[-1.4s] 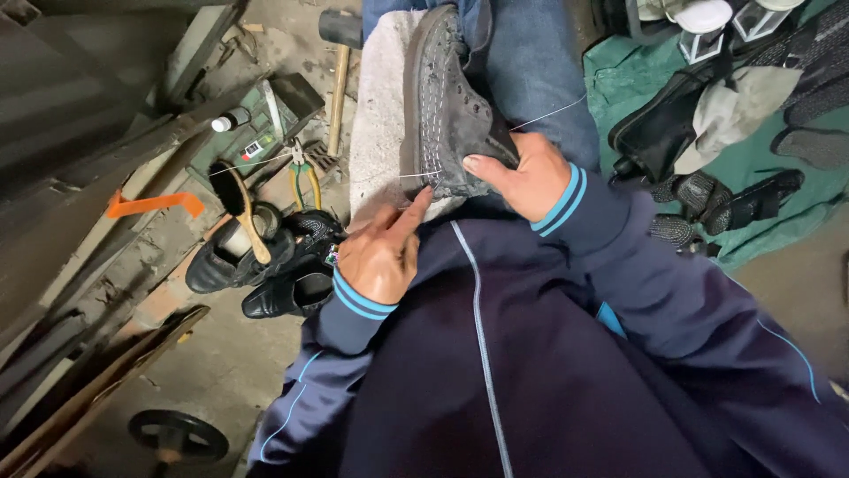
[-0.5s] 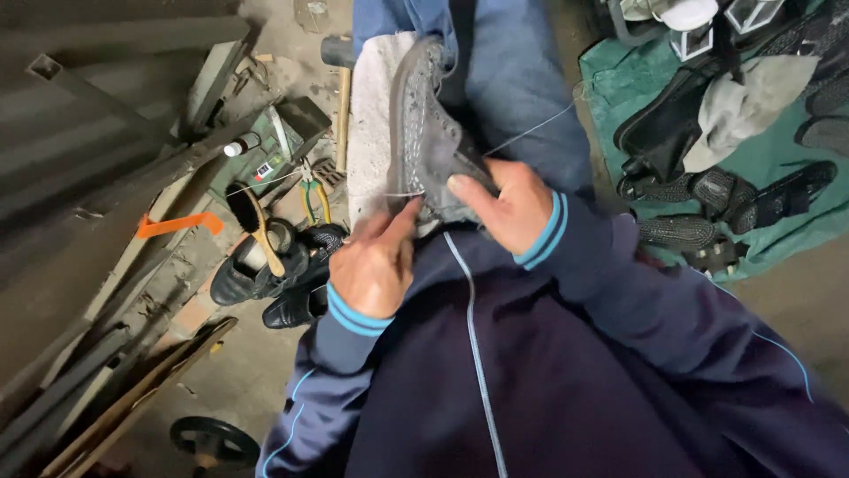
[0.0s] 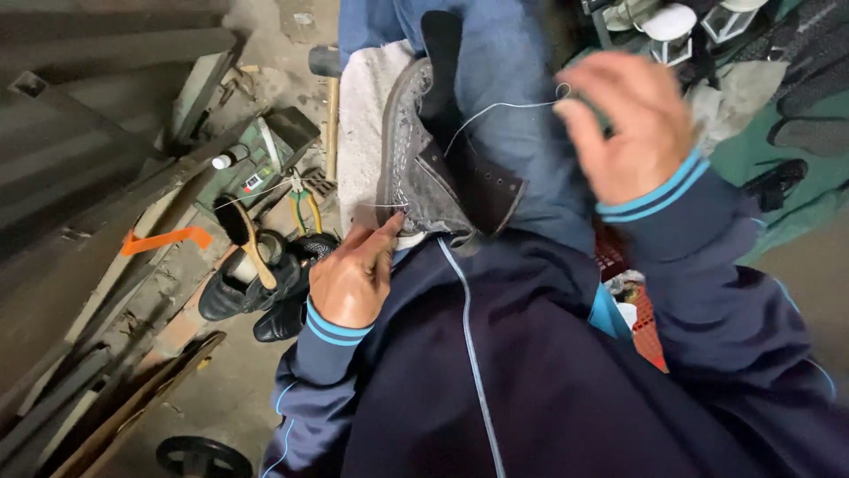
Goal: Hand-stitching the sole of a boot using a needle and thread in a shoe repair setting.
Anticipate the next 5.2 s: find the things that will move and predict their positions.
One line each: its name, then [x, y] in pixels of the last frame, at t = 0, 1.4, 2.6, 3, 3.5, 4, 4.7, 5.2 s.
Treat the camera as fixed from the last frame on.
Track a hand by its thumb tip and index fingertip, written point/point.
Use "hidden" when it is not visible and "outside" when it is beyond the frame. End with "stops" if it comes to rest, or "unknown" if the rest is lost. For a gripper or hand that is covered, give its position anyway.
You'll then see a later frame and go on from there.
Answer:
dark grey leather boot: [431, 166] [431, 159] [429, 163] [444, 162] [435, 161] [436, 161] [443, 156] [450, 159]
stitching awl needle: [395, 219] [402, 217] [394, 223] [323, 255] [341, 231] [393, 237] [414, 231] [386, 227]
white stitching thread: [504, 106] [540, 134] [536, 133] [379, 223] [398, 201] [396, 203] [416, 210] [405, 208]
left hand: [381, 250]/[399, 217] [395, 238]/[413, 217] [404, 229]/[380, 238] [359, 248]/[313, 277] [351, 233]/[339, 237] [403, 246]/[400, 247] [422, 258]/[412, 265] [377, 218]/[369, 243]
right hand: [566, 105]/[563, 77] [442, 176]/[438, 177] [455, 195]/[478, 202] [453, 193]/[459, 179] [516, 144]/[508, 126] [494, 177]/[470, 179] [473, 180]/[467, 178] [483, 174]/[475, 169]

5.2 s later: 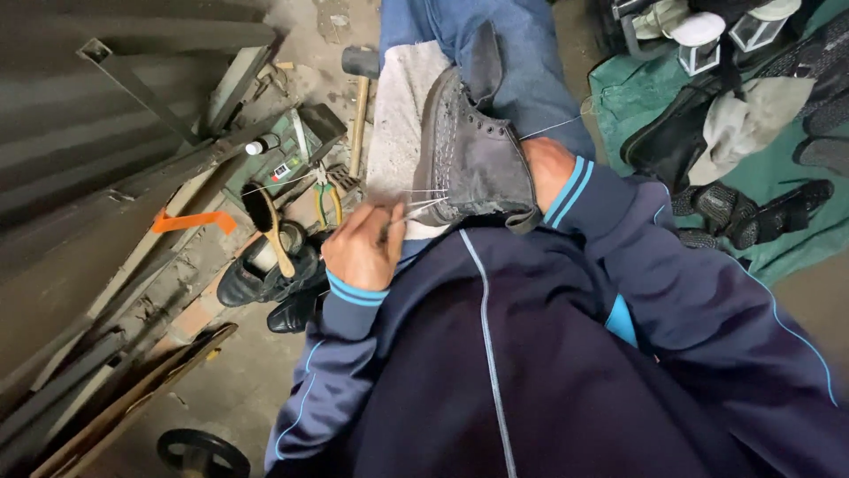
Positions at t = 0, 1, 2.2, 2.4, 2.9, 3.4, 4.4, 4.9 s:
dark grey leather boot: [472, 153] [466, 158] [469, 147] [474, 147] [458, 147] [447, 143] stops
stitching awl needle: [409, 214] [167, 301] [433, 239] [440, 236] [399, 217] [413, 213] [419, 209] [428, 206]
white stitching thread: [424, 200] [333, 225] [528, 150] [539, 151] [534, 133] stops
left hand: [401, 205]/[391, 229] [167, 284]/[173, 285] [431, 238]/[449, 214] [435, 235]/[453, 212] [404, 232]/[406, 209] [402, 247]/[412, 221] [407, 239]/[420, 213] [419, 235]/[434, 201]
right hand: [502, 170]/[495, 166] [556, 133]/[556, 119] [562, 73]/[568, 87] [575, 73]/[581, 89] [469, 227]/[480, 185] [475, 184]/[478, 182] [474, 184]/[471, 170] [466, 190]/[466, 184]

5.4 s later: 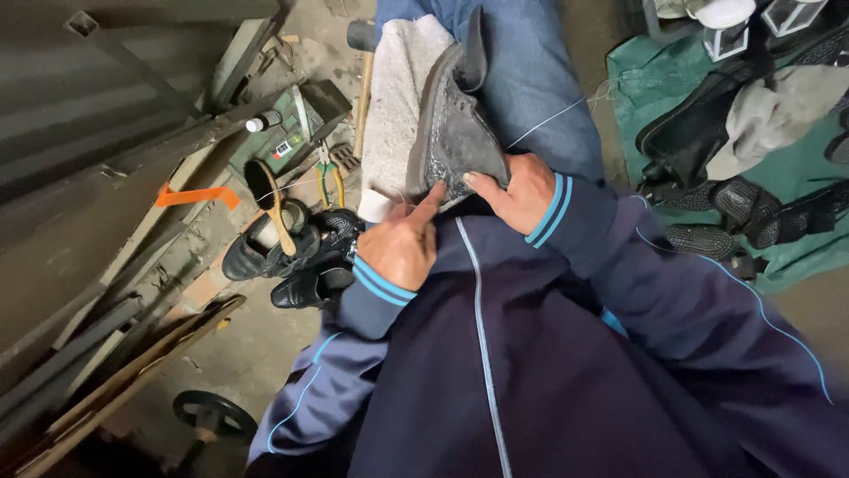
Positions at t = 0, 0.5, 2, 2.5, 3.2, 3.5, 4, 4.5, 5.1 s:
dark grey leather boot: [455, 130] [459, 136] [442, 147] [444, 137] [453, 151] [453, 146] [416, 138] [425, 124] [451, 116]
stitching awl needle: [435, 193] [434, 193] [401, 196] [402, 193] hidden hidden hidden hidden hidden
white stitching thread: [544, 123] [544, 123] [497, 160] [549, 100] [522, 113] [513, 117] [499, 124] [484, 85] hidden
left hand: [427, 224]/[445, 186] [415, 221]/[441, 192] [403, 203]/[403, 191] [404, 203]/[404, 191] [406, 208]/[410, 195] [402, 197]/[397, 195] [383, 178]/[378, 176] [390, 167]/[386, 160] [398, 161]/[397, 158]
right hand: [475, 175]/[479, 175] [467, 178]/[476, 167] [544, 113]/[514, 127] [475, 146]/[469, 157] [517, 137]/[513, 143] [495, 156]/[476, 145] [536, 124]/[534, 122] [485, 89]/[475, 87] [510, 89]/[506, 94]

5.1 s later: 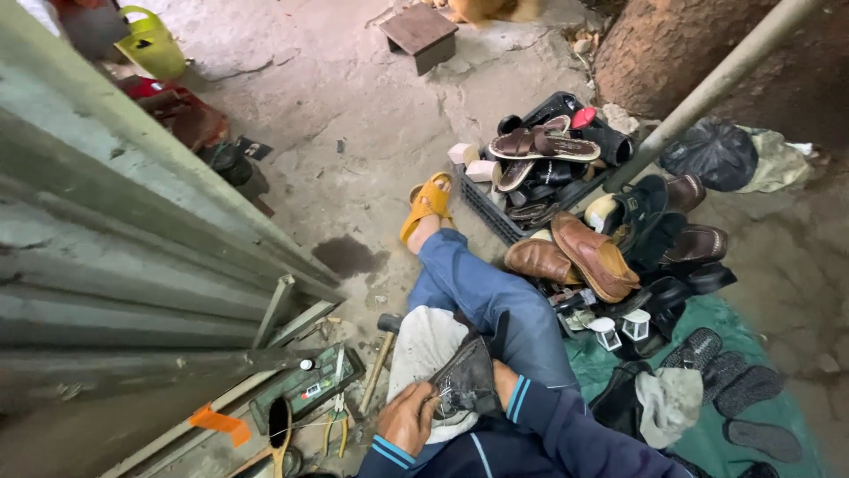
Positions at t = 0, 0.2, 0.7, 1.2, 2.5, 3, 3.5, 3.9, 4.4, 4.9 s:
dark grey leather boot: [470, 378] [469, 379] [473, 388] [474, 385] [474, 371] [482, 372] stops
stitching awl needle: hidden hidden hidden hidden [416, 382] [434, 397] [428, 366] [435, 417] [446, 409] [434, 423]
white stitching thread: hidden hidden hidden hidden [441, 381] [444, 396] [445, 381] [455, 396] [450, 402] [445, 404]
left hand: [434, 401]/[433, 399] [435, 403]/[435, 399] [432, 410]/[436, 404] [443, 414]/[441, 397] [411, 388]/[420, 377] [429, 404]/[428, 397] [426, 376]/[440, 360] [439, 415]/[437, 425] [444, 417]/[430, 445] [447, 420]/[434, 410]
right hand: [507, 370]/[504, 372] [516, 365]/[513, 367] [498, 371]/[496, 375] [479, 341]/[478, 345] [496, 395]/[495, 380] [498, 407]/[504, 399] [498, 399]/[505, 392] [495, 396]/[505, 391] [512, 391]/[507, 382] [511, 390]/[508, 384]

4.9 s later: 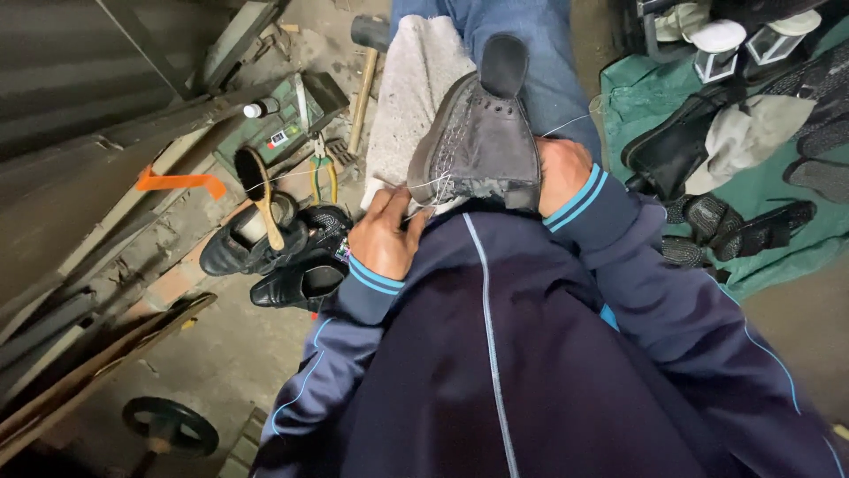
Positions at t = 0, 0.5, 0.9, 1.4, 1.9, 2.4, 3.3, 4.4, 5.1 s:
dark grey leather boot: [482, 141] [484, 139] [486, 143] [486, 141] [485, 142] [490, 143] [489, 135] [481, 141] [483, 109]
stitching awl needle: [414, 212] [386, 240] [432, 216] [439, 191] [447, 222] [186, 339] [447, 199] [450, 207] [434, 151]
white stitching thread: [427, 189] [431, 195] [439, 187] [446, 181] [443, 198] [307, 262] [552, 149] [593, 142] [593, 142]
left hand: [430, 208]/[413, 197] [392, 236]/[397, 238] [430, 221]/[421, 217] [445, 192]/[441, 182] [436, 250]/[444, 253] [164, 350]/[155, 344] [422, 202]/[434, 181] [446, 201]/[450, 200] [424, 167]/[424, 166]
right hand: [520, 166]/[516, 156] [549, 137]/[559, 150] [562, 145]/[560, 135] [506, 180]/[519, 166] [504, 180]/[523, 167] [557, 150]/[554, 145] [613, 87]/[599, 114] [500, 214]/[501, 184] [488, 149]/[485, 134]

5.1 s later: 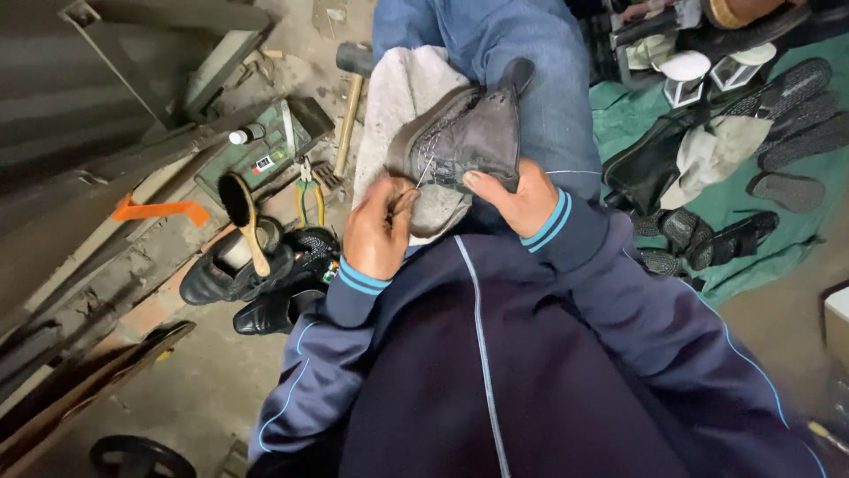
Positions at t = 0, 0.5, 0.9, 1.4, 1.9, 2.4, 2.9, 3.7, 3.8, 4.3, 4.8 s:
stitching awl needle: [419, 181] [419, 173] [439, 179] [436, 182] [426, 179] [434, 187] [437, 180] [431, 173] stops
left hand: [410, 195]/[410, 195] [410, 213]/[412, 176] [417, 212]/[436, 184] [413, 216]/[438, 186] [404, 213]/[418, 185] [417, 219]/[428, 194] [416, 212]/[429, 188] [417, 207]/[429, 184] stops

